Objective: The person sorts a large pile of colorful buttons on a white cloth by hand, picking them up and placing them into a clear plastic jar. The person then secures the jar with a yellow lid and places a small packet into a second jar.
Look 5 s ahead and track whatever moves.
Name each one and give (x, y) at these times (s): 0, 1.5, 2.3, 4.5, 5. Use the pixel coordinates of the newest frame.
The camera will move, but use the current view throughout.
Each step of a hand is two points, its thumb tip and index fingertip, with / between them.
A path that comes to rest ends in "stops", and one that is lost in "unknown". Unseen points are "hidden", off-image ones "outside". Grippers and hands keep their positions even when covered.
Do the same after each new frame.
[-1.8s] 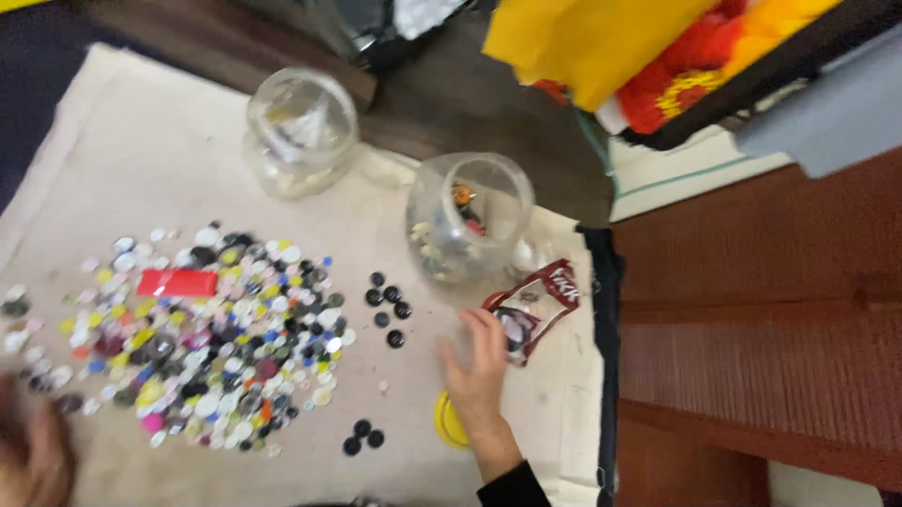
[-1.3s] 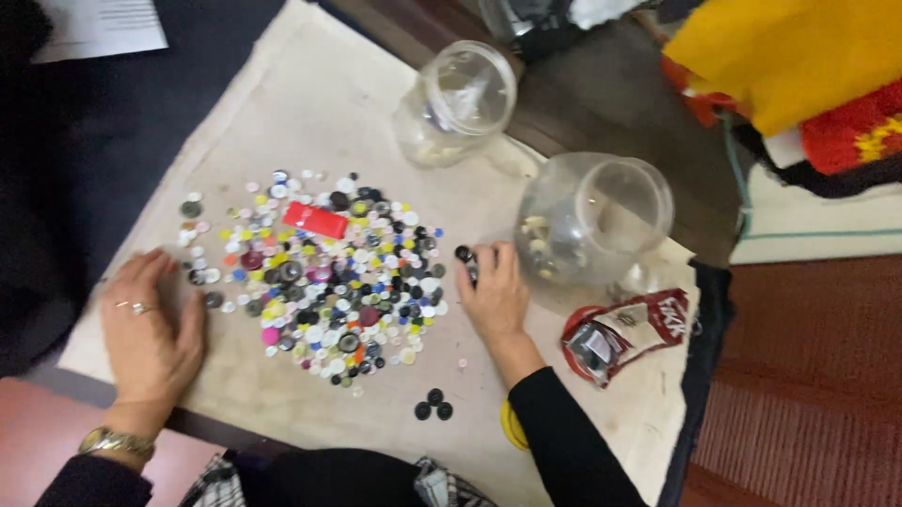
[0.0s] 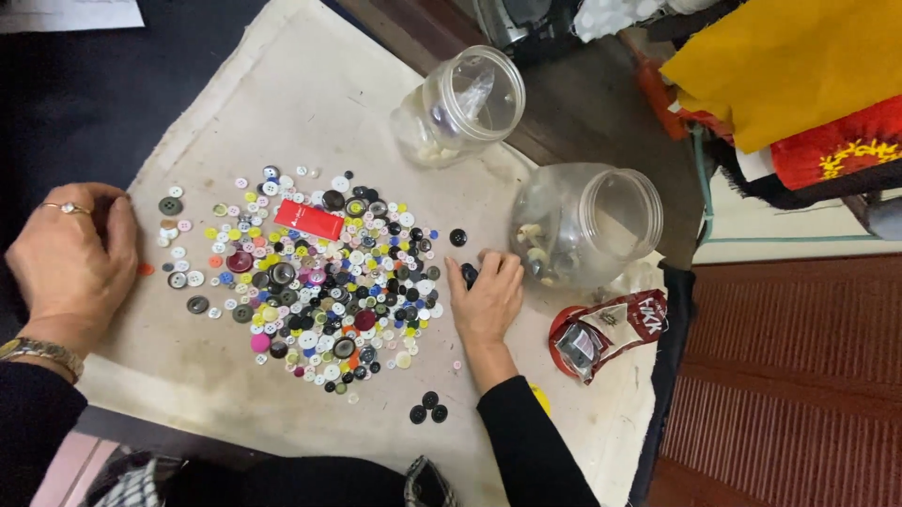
large clear plastic jar: (585, 225) (585, 225) (585, 225) (565, 246) (564, 246)
right hand: (452, 259)/(482, 262) (513, 266)/(478, 253) (644, 175)/(622, 220) (529, 292)/(526, 285) (529, 292)/(526, 284)

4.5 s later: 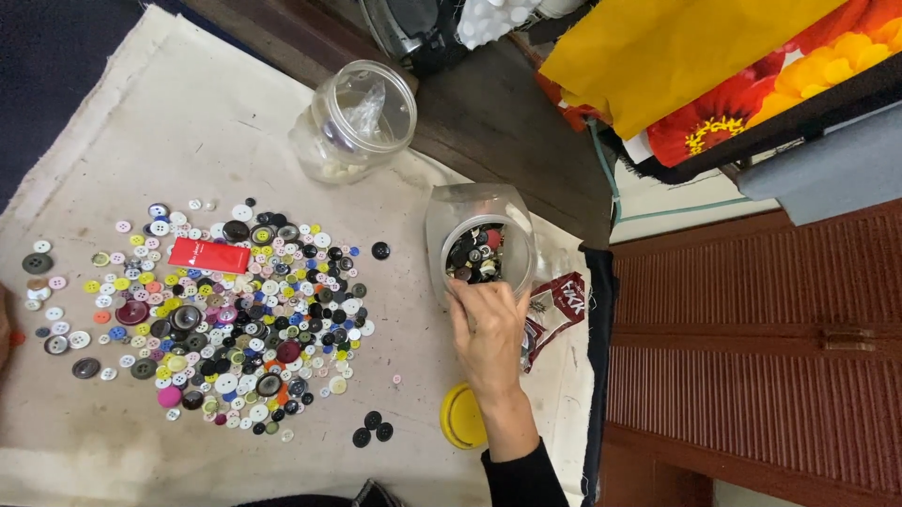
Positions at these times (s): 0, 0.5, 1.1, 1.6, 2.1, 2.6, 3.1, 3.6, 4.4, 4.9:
large clear plastic jar: (481, 245) (480, 246) (469, 260) stops
large dark button with pale ring: (269, 384) (269, 384) (269, 384) (269, 384) (269, 384) (270, 387) (367, 366) hidden hidden hidden
right hand: (450, 295)/(446, 288) (449, 295)/(445, 288) (451, 288)/(447, 279) (384, 273)/(371, 247) (343, 305)/(335, 299) (255, 401)/(275, 380) (351, 347)/(343, 346) (332, 342)/(342, 335) (290, 400)/(297, 382) (346, 361)/(348, 363)

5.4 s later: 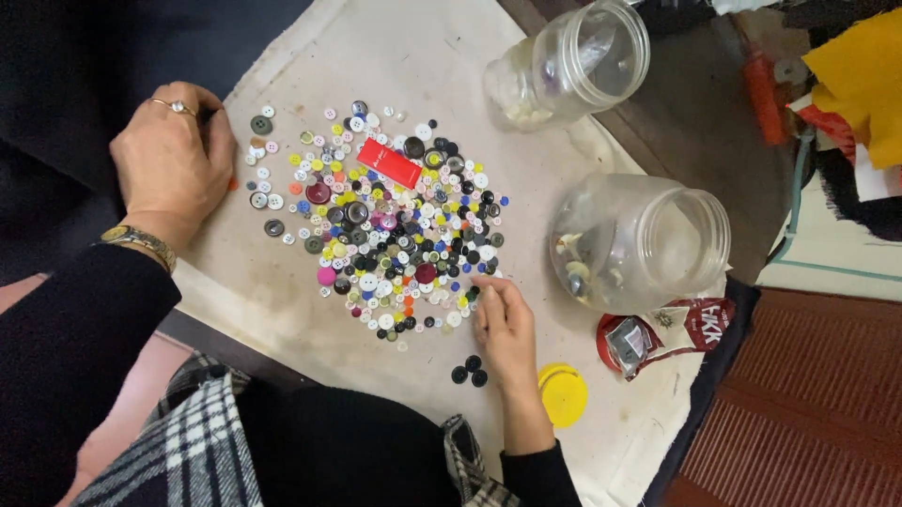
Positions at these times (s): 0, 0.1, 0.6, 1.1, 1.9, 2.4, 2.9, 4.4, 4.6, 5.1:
small red rectangular packet: (389, 163) (389, 163) (389, 163) (389, 163) (389, 163) (377, 169) (385, 216) stops
dark maroon button: (426, 273) (426, 273) (426, 277) (508, 327) hidden hidden hidden hidden hidden hidden
right hand: (489, 289)/(471, 282) (477, 286)/(468, 286) (409, 281)/(431, 280) (519, 310)/(501, 327) (439, 303)/(451, 310) (373, 182)/(389, 154) (455, 162)/(457, 163) (431, 145)/(432, 145) (398, 153)/(411, 138) (435, 132)/(425, 138)

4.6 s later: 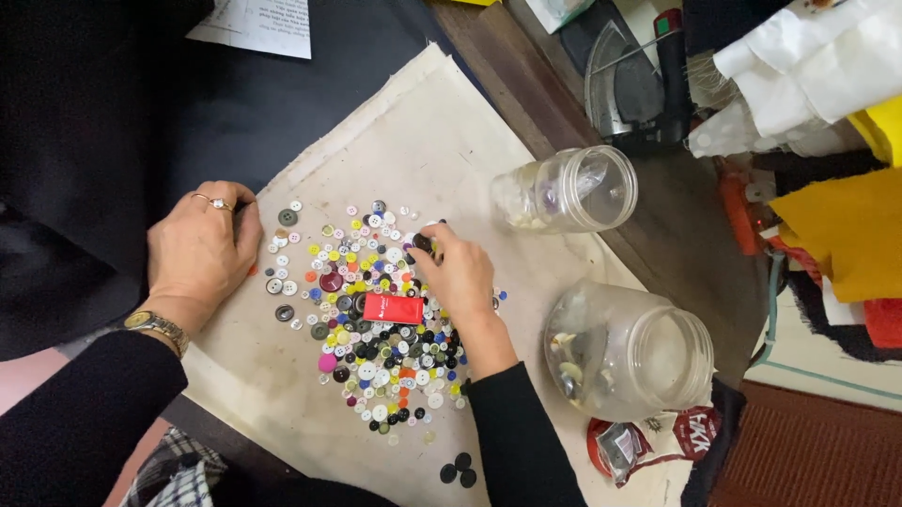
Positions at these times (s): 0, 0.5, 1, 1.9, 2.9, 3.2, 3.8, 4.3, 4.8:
small red rectangular packet: (393, 308) (393, 308) (393, 308) (393, 308) (377, 317) (369, 318) (377, 336) stops
right hand: (410, 250)/(423, 236) (446, 236)/(436, 239) (471, 234)/(464, 267) (438, 259)/(442, 259) (387, 291)/(379, 307) (372, 307)/(374, 298) (373, 293)/(371, 290) (401, 279)/(383, 314) (745, 323)/(700, 364)

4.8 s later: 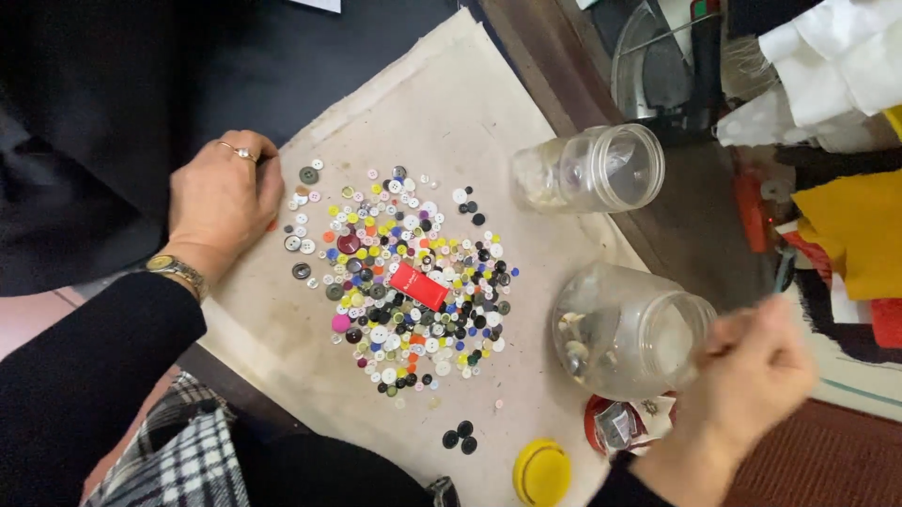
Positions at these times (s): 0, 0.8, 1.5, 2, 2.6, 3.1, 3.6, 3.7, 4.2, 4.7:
small red rectangular packet: (419, 286) (419, 286) (419, 286) (419, 286) (425, 285) (429, 269) (450, 257) stops
right hand: (767, 303)/(720, 339) (418, 264)/(418, 260) (347, 246)/(360, 229) (432, 257)/(447, 251) (426, 314)/(445, 292) (446, 279)/(448, 278) (684, 297)/(675, 304) (699, 310)/(689, 314) (455, 321)/(485, 279) (505, 297)/(521, 264)

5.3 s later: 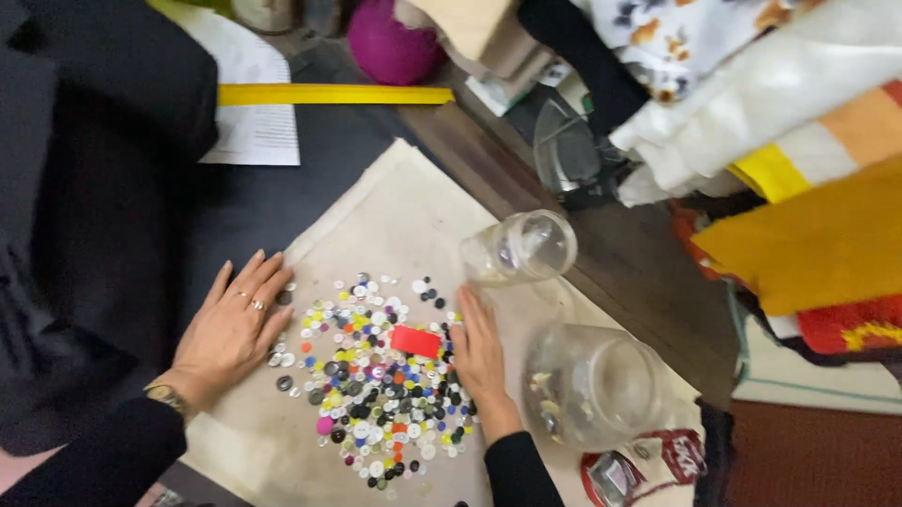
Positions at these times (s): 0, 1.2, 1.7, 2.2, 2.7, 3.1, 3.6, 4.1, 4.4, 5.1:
smaller clear jar with plastic bags inside: (519, 248) (521, 244) (371, 215) (368, 230) stops
small red rectangular packet: (416, 341) (430, 346) (433, 366) (428, 356) stops
pile of colorful buttons: (383, 377) (395, 393) (417, 393) (415, 390) (403, 387) (403, 387) (403, 387) (403, 387) (406, 389) (413, 381)
left hand: (292, 311)/(292, 271) (446, 333)/(458, 329) (446, 356)/(470, 326) (383, 380)/(407, 326) (316, 443)/(329, 348) (320, 430)/(329, 351) (320, 426)/(328, 348) (323, 454)/(335, 348) (337, 466)/(362, 356) (372, 503)/(427, 469)
right hand: (452, 325)/(460, 292) (505, 272)/(525, 269) (353, 260)/(375, 251) (531, 409)/(524, 394) (522, 472)/(521, 464) (499, 493)/(500, 488) outside/(468, 494) (440, 467)/(499, 445) (375, 461)/(466, 418) (484, 423)/(501, 395)

